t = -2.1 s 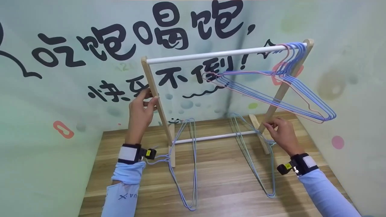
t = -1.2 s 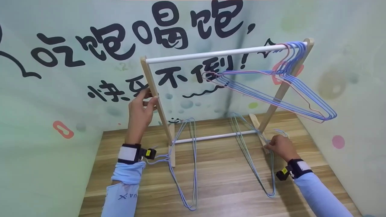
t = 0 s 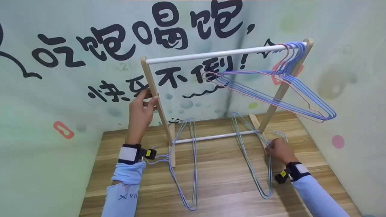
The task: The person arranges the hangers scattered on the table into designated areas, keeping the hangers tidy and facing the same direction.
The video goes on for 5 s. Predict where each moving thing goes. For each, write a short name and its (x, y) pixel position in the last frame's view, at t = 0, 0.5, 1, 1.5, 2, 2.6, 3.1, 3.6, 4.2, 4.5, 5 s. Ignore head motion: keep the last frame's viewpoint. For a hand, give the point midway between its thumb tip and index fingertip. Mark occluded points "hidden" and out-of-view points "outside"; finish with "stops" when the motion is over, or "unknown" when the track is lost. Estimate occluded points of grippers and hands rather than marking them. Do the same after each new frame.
blue wire hanger: (256, 151) (256, 151) (256, 149) (256, 148) (255, 147) (255, 143) (253, 140) (250, 135) (249, 130) (250, 124) (256, 112)
right hand: (268, 146) (268, 145) (271, 143) (268, 140) (264, 137) (260, 135) (257, 133) (256, 129) (257, 122) (259, 117) (266, 105)

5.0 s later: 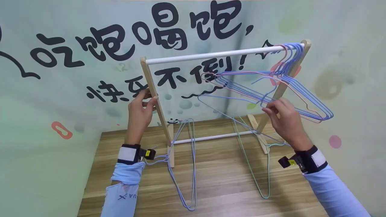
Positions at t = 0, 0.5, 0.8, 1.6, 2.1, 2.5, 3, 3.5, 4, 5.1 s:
blue wire hanger: (255, 113) (260, 101) (265, 96) (271, 85) (269, 85) (266, 87) (261, 92) stops
right hand: (265, 106) (274, 91) (280, 84) (287, 72) (283, 73) (279, 74) (271, 80) (270, 80) (272, 80) (249, 118)

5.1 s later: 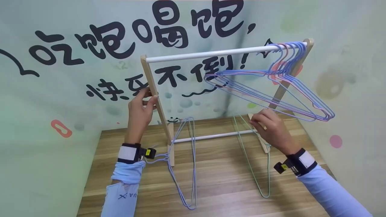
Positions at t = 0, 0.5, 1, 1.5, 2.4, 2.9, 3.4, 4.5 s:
right hand: (250, 117) (254, 126) (263, 129) (267, 141) (270, 146) (271, 146) (270, 144) (269, 134)

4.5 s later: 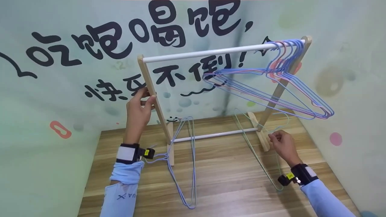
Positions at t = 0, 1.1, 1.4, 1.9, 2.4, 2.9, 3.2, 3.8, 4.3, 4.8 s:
green wire hanger: (261, 147) (248, 147) (246, 146) (245, 136) (244, 128) (245, 122) (247, 118) (251, 105) (259, 94) (261, 85)
right hand: (269, 132) (251, 138) (248, 135) (247, 125) (247, 117) (249, 112) (251, 107) (257, 94) (264, 80) (269, 71)

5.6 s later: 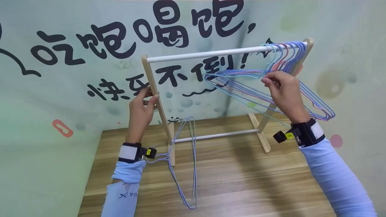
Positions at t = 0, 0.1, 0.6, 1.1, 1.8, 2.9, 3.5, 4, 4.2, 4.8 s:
right hand: (262, 75) (262, 75) (264, 76) (269, 78) (245, 99) (197, 138) (179, 154) (168, 162) stops

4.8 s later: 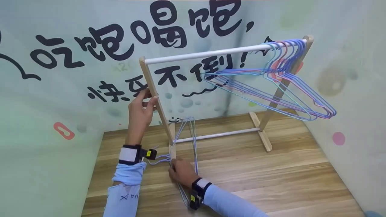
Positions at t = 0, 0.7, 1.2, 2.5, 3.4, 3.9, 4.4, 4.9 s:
blue wire hanger: (184, 161) (183, 162) (181, 163) (185, 158) (194, 152) (200, 149) (205, 147) (207, 147)
right hand: (171, 165) (169, 166) (167, 165) (178, 155) (190, 145) (197, 142) (203, 139) (206, 138)

